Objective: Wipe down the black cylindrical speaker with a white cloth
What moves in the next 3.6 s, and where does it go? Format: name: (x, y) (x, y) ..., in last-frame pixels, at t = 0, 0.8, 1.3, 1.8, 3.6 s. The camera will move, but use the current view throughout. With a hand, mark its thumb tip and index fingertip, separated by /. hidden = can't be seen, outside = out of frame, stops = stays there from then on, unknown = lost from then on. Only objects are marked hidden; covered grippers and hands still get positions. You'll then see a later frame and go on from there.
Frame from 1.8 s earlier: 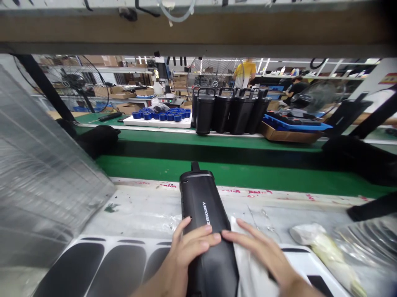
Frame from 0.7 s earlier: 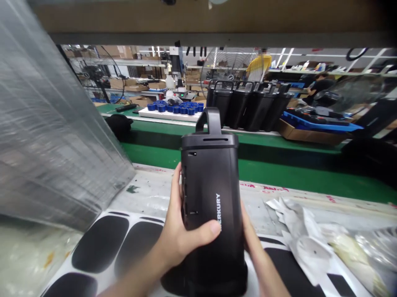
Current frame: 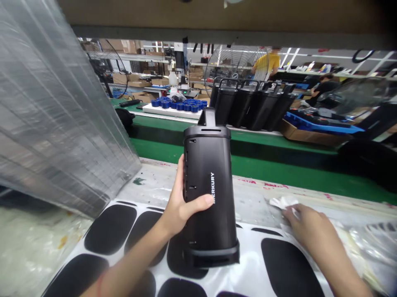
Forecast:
white cloth: (287, 206) (245, 246) (247, 247) (249, 255) (295, 260)
clear plastic bottle: (381, 241) (381, 241) (381, 241) (381, 241) outside
left hand: (214, 194)/(189, 153) (212, 193)/(188, 154) (210, 189)/(188, 155) (207, 188)/(185, 155) (208, 184)/(187, 157)
right hand: (281, 204)/(283, 206) (216, 248)/(230, 210) (224, 239)/(231, 216) (263, 255)/(232, 214) outside

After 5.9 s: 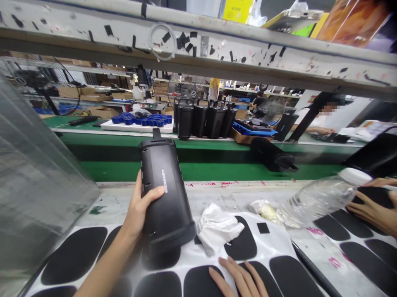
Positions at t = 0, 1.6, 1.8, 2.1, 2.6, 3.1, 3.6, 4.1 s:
black cylindrical speaker: (164, 196) (162, 205) (163, 207) (162, 206) (162, 205) (160, 206) (165, 207) (165, 207)
white cloth: (217, 229) hidden (203, 248) (209, 252) (229, 235) (244, 221) stops
left hand: (166, 183)/(155, 167) (165, 196)/(143, 173) (166, 198)/(143, 173) (164, 196)/(144, 173) (163, 195)/(148, 173) (163, 196)/(150, 173) (166, 199)/(149, 173) (165, 200)/(149, 173)

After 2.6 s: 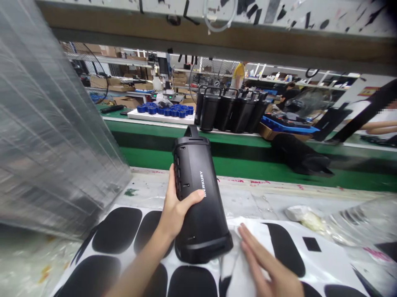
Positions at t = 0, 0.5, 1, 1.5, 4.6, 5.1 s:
white cloth: (271, 237) (288, 223) stops

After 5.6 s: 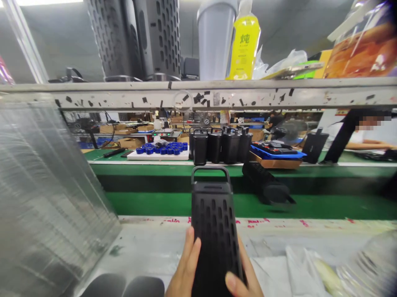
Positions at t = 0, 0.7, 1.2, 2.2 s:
black cylindrical speaker: hidden (218, 246) (211, 240) (212, 237)

